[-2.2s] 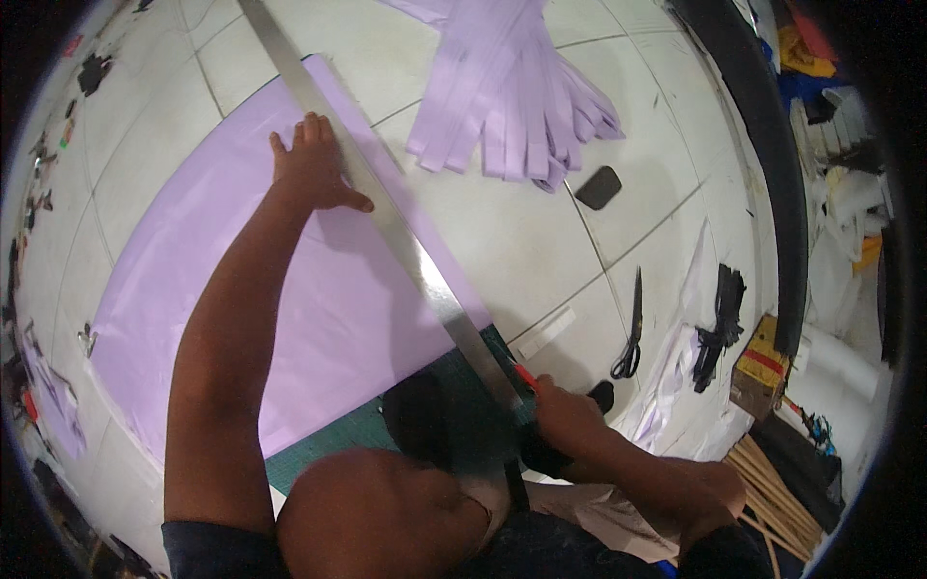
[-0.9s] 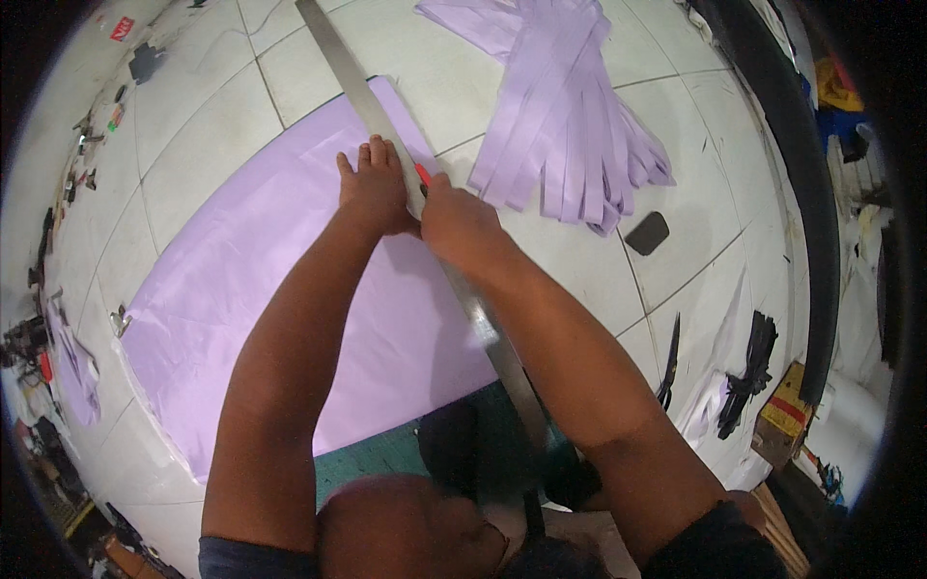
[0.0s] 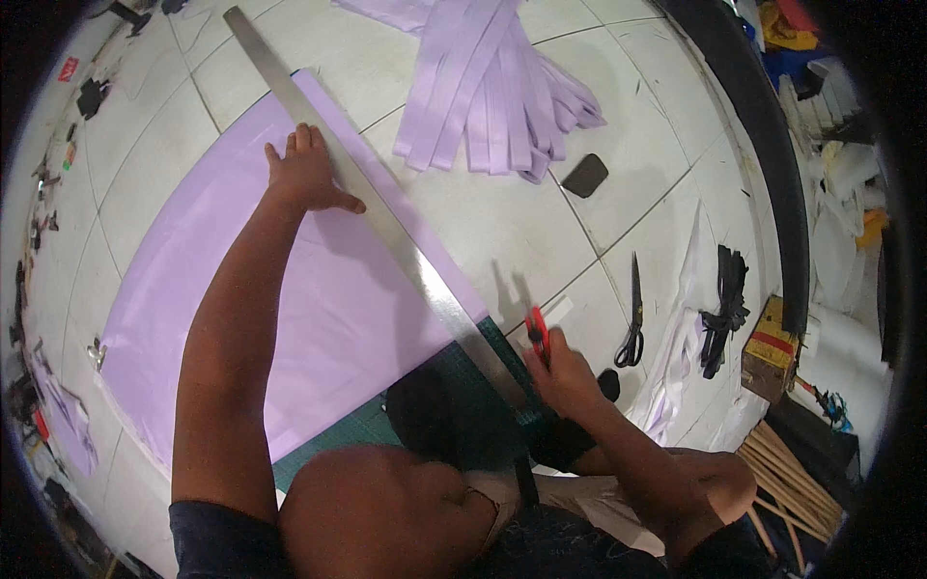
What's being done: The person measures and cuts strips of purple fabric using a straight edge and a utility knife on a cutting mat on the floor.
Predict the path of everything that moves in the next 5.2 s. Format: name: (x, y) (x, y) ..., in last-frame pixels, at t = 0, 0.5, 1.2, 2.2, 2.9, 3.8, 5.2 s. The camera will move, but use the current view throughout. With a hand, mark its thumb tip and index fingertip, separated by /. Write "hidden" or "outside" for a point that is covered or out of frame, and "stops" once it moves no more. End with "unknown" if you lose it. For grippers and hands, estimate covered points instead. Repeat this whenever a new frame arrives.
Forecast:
red utility knife: (537, 327) (524, 291) (489, 245) (312, 87) (364, 154) (315, 95) (475, 247)
purple fabric strip: (394, 195) (396, 194) (388, 169) (424, 210) (424, 210) (424, 210) (381, 164)
right hand: (524, 360)/(543, 350) (482, 302)/(504, 302) (481, 270)/(492, 263) (323, 112)/(335, 102) (380, 186)/(389, 168) (320, 122)/(335, 108) (471, 277)/(481, 258)

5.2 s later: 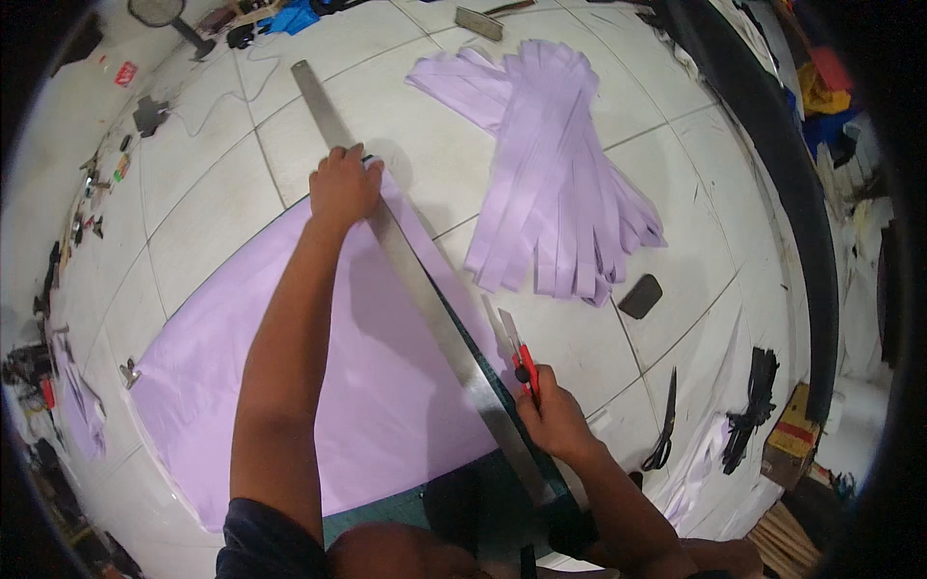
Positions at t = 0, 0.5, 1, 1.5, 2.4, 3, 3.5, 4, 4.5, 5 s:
red utility knife: (526, 365) (527, 419) (520, 441) (507, 463) (577, 422) (624, 420) (536, 200) (450, 138) (447, 138) (442, 138)
long steel ruler: (410, 275) (410, 275) (409, 279) (393, 289) (425, 336) stops
small white measuring template: (593, 429) (593, 429) (593, 429) (593, 429) (593, 429) (580, 436) (456, 224) (390, 171) stops
left hand: (383, 175)/(358, 154) (386, 154)/(376, 142) (344, 210)/(334, 188) (339, 207)/(334, 189) (342, 208)/(336, 186) (356, 214)/(345, 187) (354, 222)/(344, 194) stops
right hand: (519, 394)/(530, 375) (512, 442)/(528, 421) (502, 468)/(529, 455) (492, 486)/(511, 465) (564, 422)/(569, 420) (601, 427)/(613, 418) (500, 204)/(501, 202) (420, 151)/(430, 151) stops

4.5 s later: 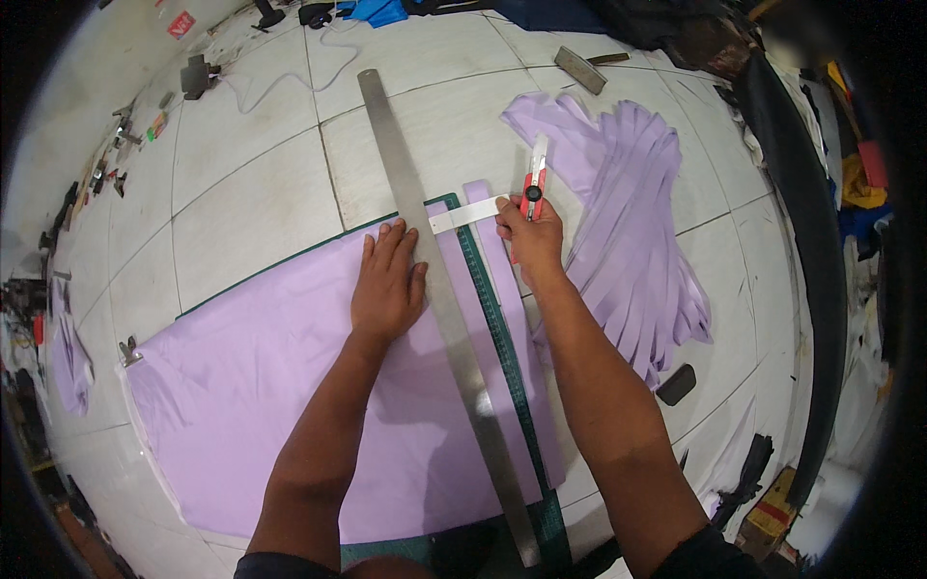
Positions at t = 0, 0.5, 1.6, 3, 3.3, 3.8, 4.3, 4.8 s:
red utility knife: (533, 191) (528, 190) (600, 468) (654, 454) (676, 409) (678, 414) (691, 414) (585, 436)
small white measuring template: (466, 214) (464, 216) (554, 491) (613, 506) stops
left hand: (418, 266)/(412, 231) (418, 267)/(412, 231) (416, 310)/(398, 211) (413, 314)/(412, 254) (434, 332)/(423, 287) (431, 381)/(415, 272) (438, 382)/(422, 277) (442, 386)/(421, 290)
right hand: (499, 199)/(508, 199) (497, 199)/(506, 201) (574, 472)/(577, 464) (641, 458)/(640, 457) (670, 416)/(663, 419) (673, 416)/(660, 423) (685, 424)/(696, 406) (578, 458)/(585, 435)

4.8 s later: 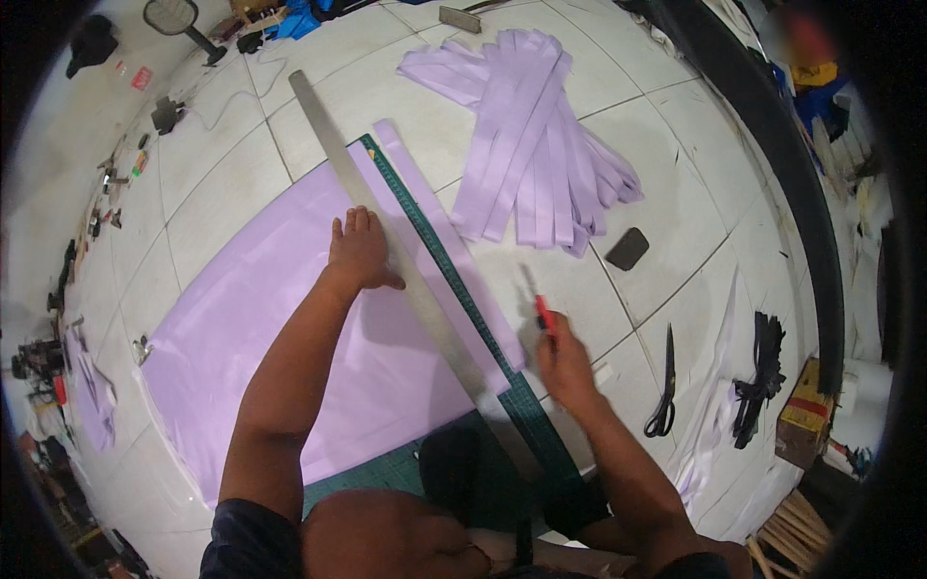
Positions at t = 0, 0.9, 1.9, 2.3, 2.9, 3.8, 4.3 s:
red utility knife: (545, 314) (424, 265) (529, 428) (433, 267) (426, 263) (570, 389) (553, 387)
left hand: (399, 291)/(367, 213) (414, 300)/(394, 207) (409, 297)/(392, 206) unknown
right hand: (542, 337)/(546, 315) (437, 290)/(443, 279) (540, 449)/(550, 440) (445, 296)/(453, 287) (438, 294)/(447, 280) (537, 408)/(555, 401) (510, 381)/(534, 382)

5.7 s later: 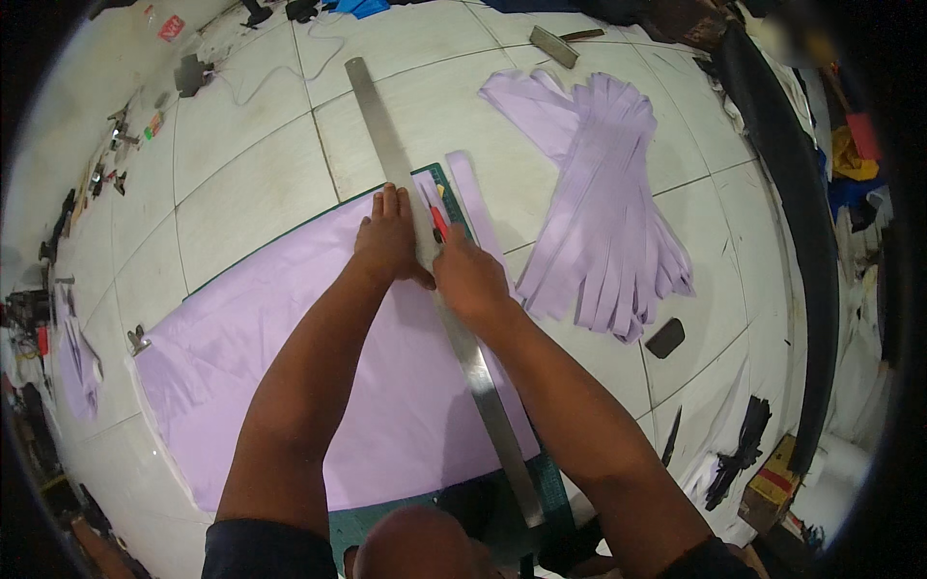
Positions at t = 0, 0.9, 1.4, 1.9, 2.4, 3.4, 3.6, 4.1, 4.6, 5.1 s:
red utility knife: (439, 224) (448, 264) (494, 355) (488, 275) (460, 242) (434, 224) (459, 291) (492, 320) (421, 204) (435, 226)
purple fabric strip: (500, 379) (500, 379) (500, 379) (462, 274) (447, 250) (451, 218) (458, 260) (462, 290) (462, 290) (451, 220)
left hand: (424, 285)/(398, 191) (426, 293)/(400, 194) (427, 288)/(399, 190) (429, 291)/(400, 189) (413, 247)/(394, 193) (408, 237)/(422, 179) (407, 236)/(419, 178) (405, 238)/(408, 162) (409, 238)/(401, 152) (408, 235)/(422, 174)
right hand: (442, 255)/(456, 245) (457, 301)/(466, 283) (503, 388)/(515, 373) (477, 285)/(479, 284) (459, 270)/(472, 261) (445, 255)/(453, 243) (468, 327)/(478, 313) (494, 356)/(508, 348) (428, 236)/(439, 226) (448, 255)/(456, 247)

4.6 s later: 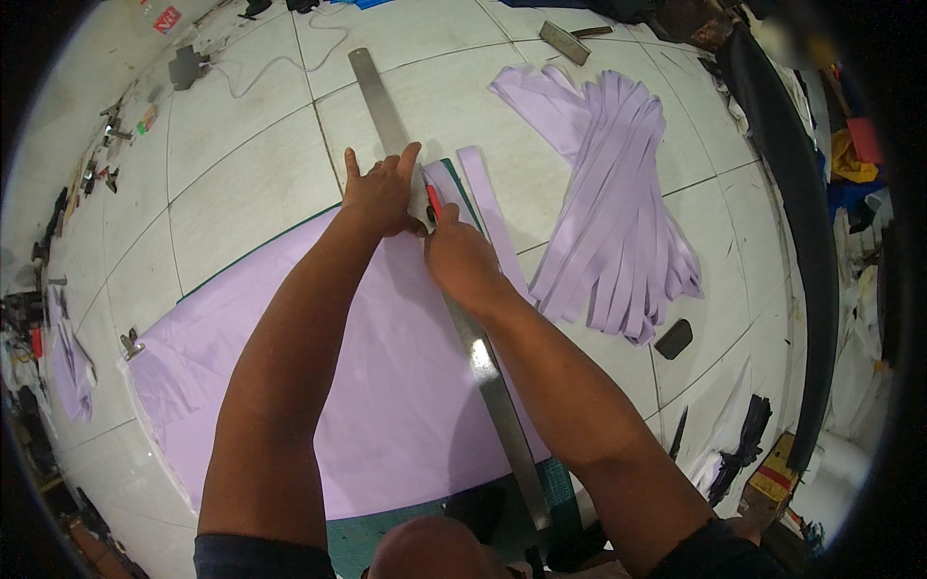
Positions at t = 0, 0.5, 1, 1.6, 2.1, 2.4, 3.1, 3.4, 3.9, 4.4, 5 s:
red utility knife: (433, 201) (448, 225) (521, 411) (568, 423) (575, 433) (558, 443) (528, 455) (529, 457) (516, 468) (538, 467) (633, 436)
long steel ruler: (445, 285) (445, 285) (445, 285) (445, 285) (445, 285) (445, 285) (461, 306) (457, 297) (438, 314) (441, 317) (467, 373)
purple fabric strip: (514, 391) (465, 219) (488, 308) (485, 312) (496, 311) (505, 326) stops
left hand: (419, 237)/(412, 147) (418, 234)/(433, 170) (416, 234)/(431, 168) (425, 186)/(416, 168) (448, 169)/(437, 155) (437, 188)/(423, 157) (435, 306)/(418, 272) (424, 296)/(409, 270) (429, 308)/(411, 278) (439, 341)/(414, 267) (431, 348)/(414, 262)
right hand: (441, 235)/(451, 225) (462, 255)/(468, 247) (529, 445)/(541, 430) (560, 446)/(570, 435) (562, 453)/(573, 443) (531, 458)/(555, 447) (515, 478)/(540, 466) (506, 483)/(533, 466) (494, 492)/(520, 481) (526, 470)/(545, 466) (609, 441)/(622, 433)

